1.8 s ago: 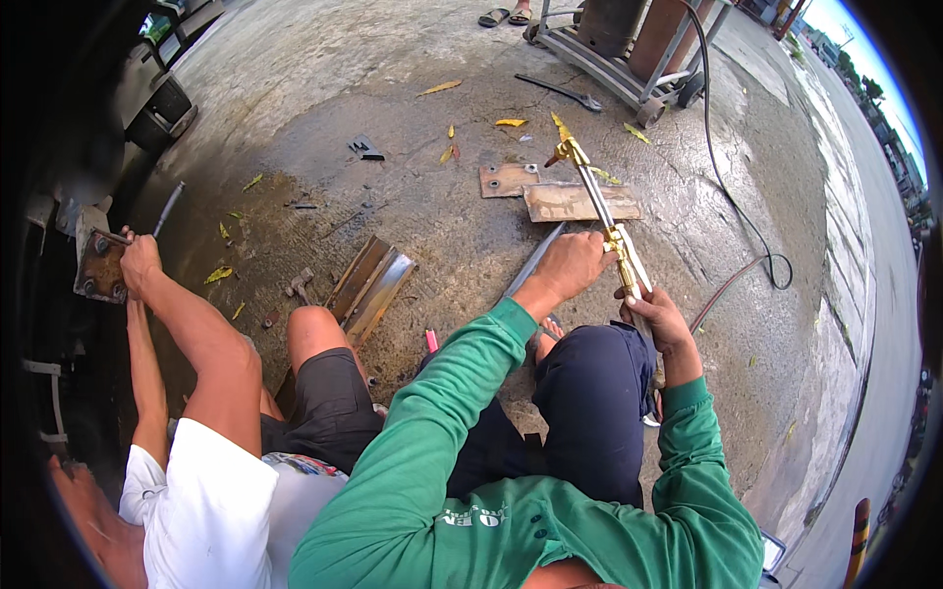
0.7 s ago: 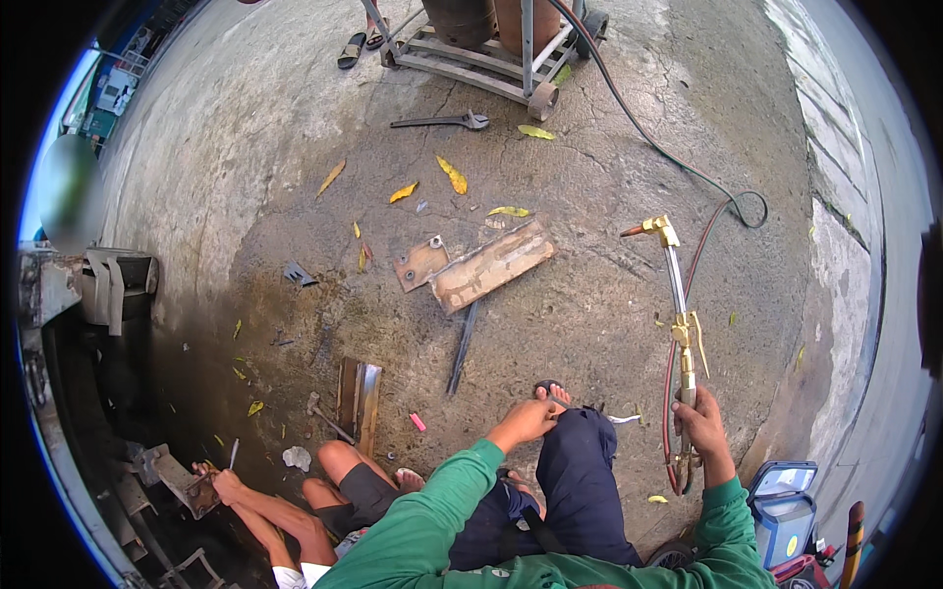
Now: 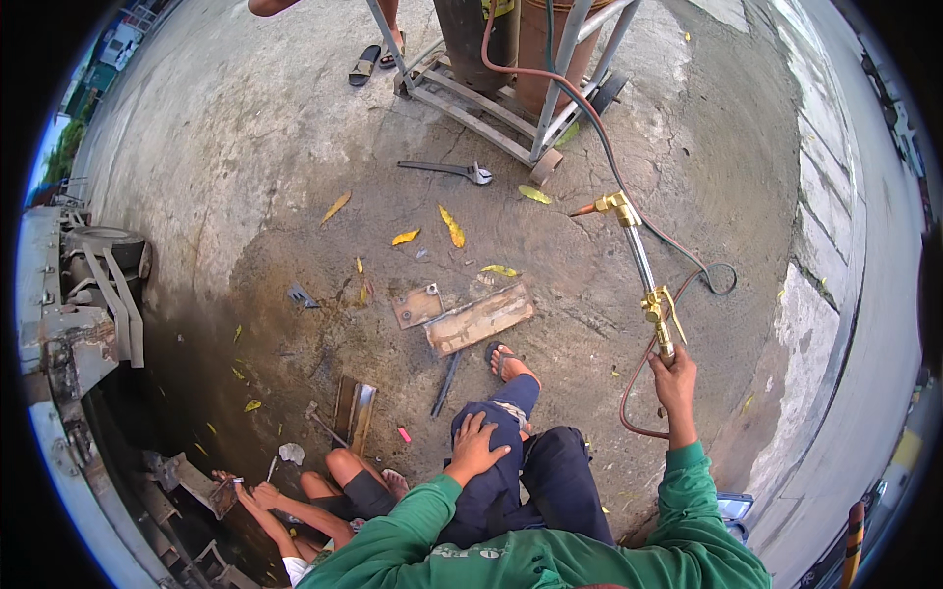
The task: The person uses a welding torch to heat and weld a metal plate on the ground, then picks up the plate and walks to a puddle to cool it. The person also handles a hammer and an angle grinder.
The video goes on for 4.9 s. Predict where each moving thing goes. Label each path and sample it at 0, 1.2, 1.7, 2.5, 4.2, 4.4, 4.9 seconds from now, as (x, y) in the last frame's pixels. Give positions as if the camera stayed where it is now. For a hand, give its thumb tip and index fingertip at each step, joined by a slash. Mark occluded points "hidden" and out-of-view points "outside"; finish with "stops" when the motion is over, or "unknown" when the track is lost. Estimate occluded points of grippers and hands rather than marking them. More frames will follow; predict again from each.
brass gas torch with hose: (648, 287) (475, 109) (484, 114) (481, 127) (481, 127) (481, 127) hidden
long rusty steel plate: (479, 320) (479, 320) (479, 320) (479, 320) (463, 388) (453, 407) (555, 358)
left hand: (506, 448)/(494, 424) (510, 384)/(496, 383) (505, 370)/(493, 369) (547, 397)/(535, 396) (453, 393)/(455, 394) (446, 406)/(445, 408) (568, 366)/(559, 368)
right hand: (652, 355)/(665, 359) (485, 130)/(496, 125) (486, 124)/(494, 114) (520, 307)/(513, 293) (645, 332)/(649, 333) (691, 423)/(694, 425) (710, 448)/(708, 450)

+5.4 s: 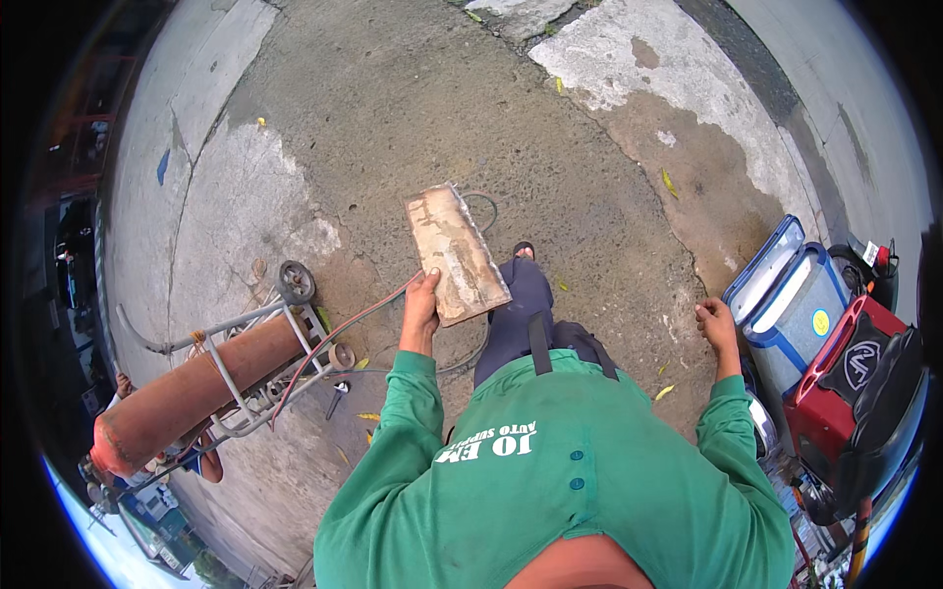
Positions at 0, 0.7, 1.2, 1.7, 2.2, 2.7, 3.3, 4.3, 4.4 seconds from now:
long rusty steel plate: (455, 253) (506, 40) outside outside outside outside outside hidden hidden
left hand: (437, 272)/(447, 272) (503, 27)/(490, 31) outside outside outside outside outside outside outside
right hand: (696, 308)/(698, 309) (716, 212)/(717, 215) (726, 56)/(728, 61) outside outside outside outside outside outside

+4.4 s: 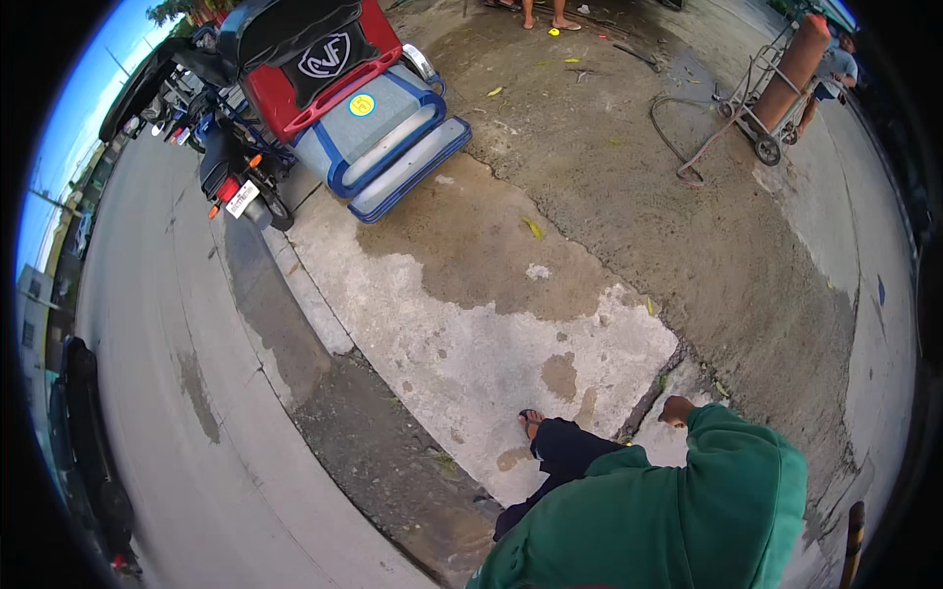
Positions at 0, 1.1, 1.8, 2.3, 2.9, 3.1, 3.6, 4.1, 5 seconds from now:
long rusty steel plate: hidden (579, 79) (648, 39) (649, 23) (670, 49) (670, 49) (665, 50) (664, 52) (660, 41)
left hand: (461, 520)/(458, 524) (569, 80)/(564, 82) (642, 35)/(642, 36) (635, 1)/(634, 3) (634, 50)/(634, 50) (636, 54)/(639, 55) (641, 47)/(639, 47) (637, 47)/(634, 47) (603, 21)/(600, 20)
right hand: (657, 415)/(666, 418) (588, 80)/(582, 93) (644, 42)/(635, 46) (651, 22)/(648, 25) (669, 45)/(669, 50) (669, 43)/(669, 49) (664, 45)/(664, 50) (663, 46)/(662, 51) (663, 35)/(664, 41)

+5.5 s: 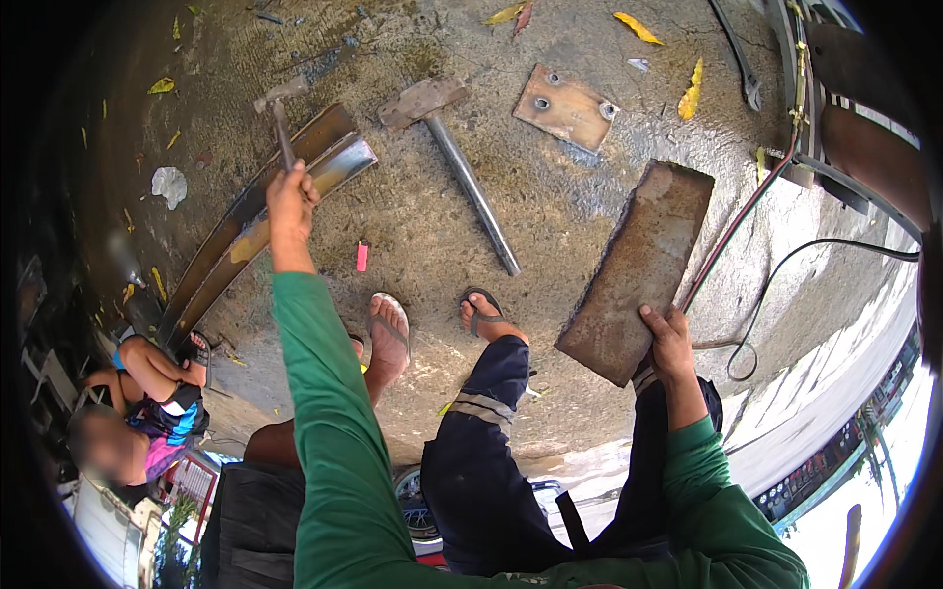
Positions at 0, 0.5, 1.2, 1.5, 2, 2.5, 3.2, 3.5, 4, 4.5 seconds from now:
long rusty steel plate: (638, 272) (616, 229) (612, 226) (615, 233) (590, 251) (579, 262) (571, 247) (581, 244) (602, 218) (595, 228)
small steel plate with three holes: (566, 107) (566, 107) (566, 107) (566, 107) (586, 133) (657, 146) stops
small metal hammer: (283, 130) (519, 111) (498, 70) (493, 77) (485, 77) (462, 97) (462, 99) (460, 98) (459, 94) (501, 68)
left hand: (301, 162)/(303, 165) (506, 153)/(486, 153) (489, 107)/(471, 112) (484, 118)/(465, 123) (475, 115)/(452, 116) (457, 136)/(432, 139) (459, 143)/(433, 141) (457, 143)/(431, 141) (455, 135)/(429, 133) (490, 110)/(465, 98)
right hand: (645, 307)/(638, 298) (629, 267)/(636, 271) (620, 260)/(631, 262) (627, 269)/(641, 269) (609, 275)/(617, 282) (597, 292)/(604, 295) (586, 274)/(574, 281) (595, 277)/(588, 281) (615, 254)/(626, 260) (610, 253)/(617, 266)

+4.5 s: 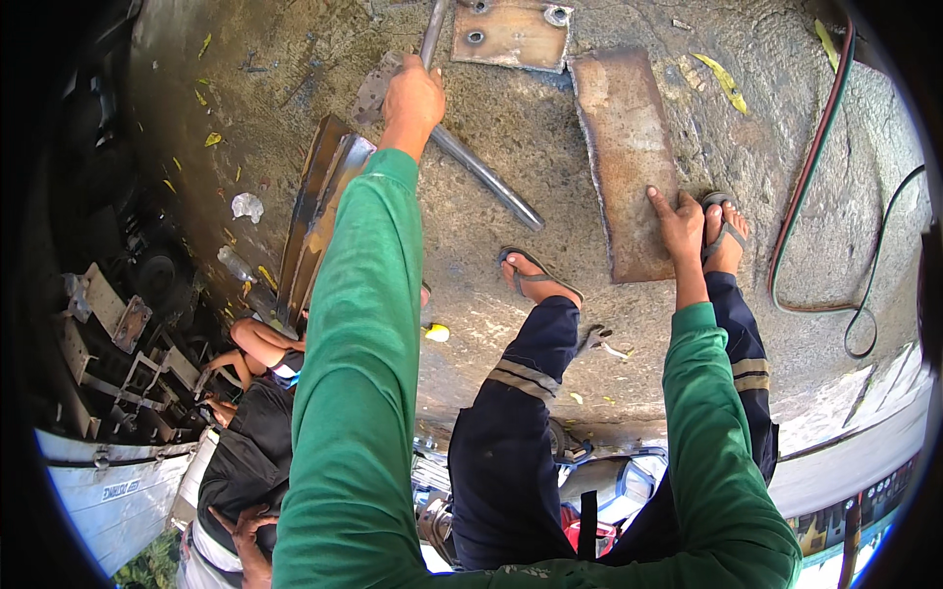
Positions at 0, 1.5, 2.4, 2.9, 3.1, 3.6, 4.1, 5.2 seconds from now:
long rusty steel plate: (629, 162) (578, 148) (578, 189) (619, 399) (620, 565) outside outside (791, 568)
small steel plate with three holes: (511, 34) (488, 97) (167, 311) hidden hidden hidden hidden hidden
small metal hammer: (435, 27) (443, 73) (353, 174) (344, 163) stops
left hand: (438, 71)/(414, 69) (436, 115)/(433, 130) (339, 279)/(308, 253) (234, 583)/(214, 570) outside/(183, 576) unknown
right hand: (649, 190)/(670, 207) (612, 160)/(630, 168) (636, 202)/(667, 209) (760, 489)/(792, 417) outside/(808, 540) unknown

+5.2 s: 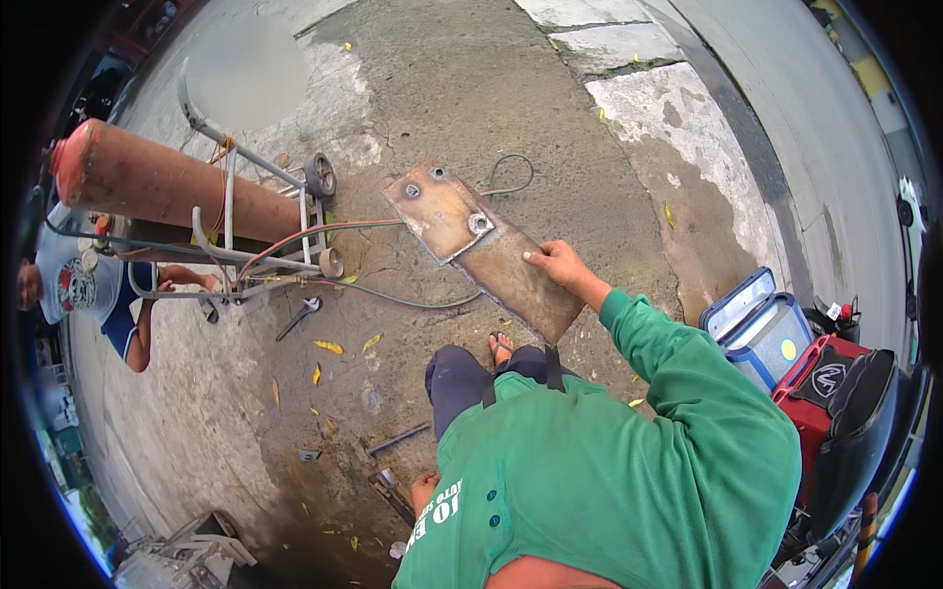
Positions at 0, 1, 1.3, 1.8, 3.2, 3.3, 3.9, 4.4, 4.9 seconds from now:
long rusty steel plate: (498, 261) (729, 120) (743, 117) (766, 103) (746, 36) (746, 39) (739, 79) (728, 84) (726, 84)
small steel plate with three holes: (439, 212) (742, 95) (756, 102) (774, 90) (731, 21) (731, 25) (724, 70) (716, 75) (713, 71)
left hand: (437, 474)/(438, 472) (585, 59)/(579, 60) (631, 70)/(625, 73) (717, 70)/(712, 71) (757, 42)/(753, 45) (755, 44)/(753, 48) (744, 83)/(746, 88) (733, 87)/(735, 93) (736, 80)/(736, 84)
right hand: (528, 255)/(534, 261) (737, 127)/(731, 131) (752, 122)/(747, 127) (773, 107)/(769, 111) (749, 35)/(749, 39) (749, 40)/(749, 43) (740, 78)/(742, 80) (728, 83)/(728, 85) (727, 80)/(727, 82)

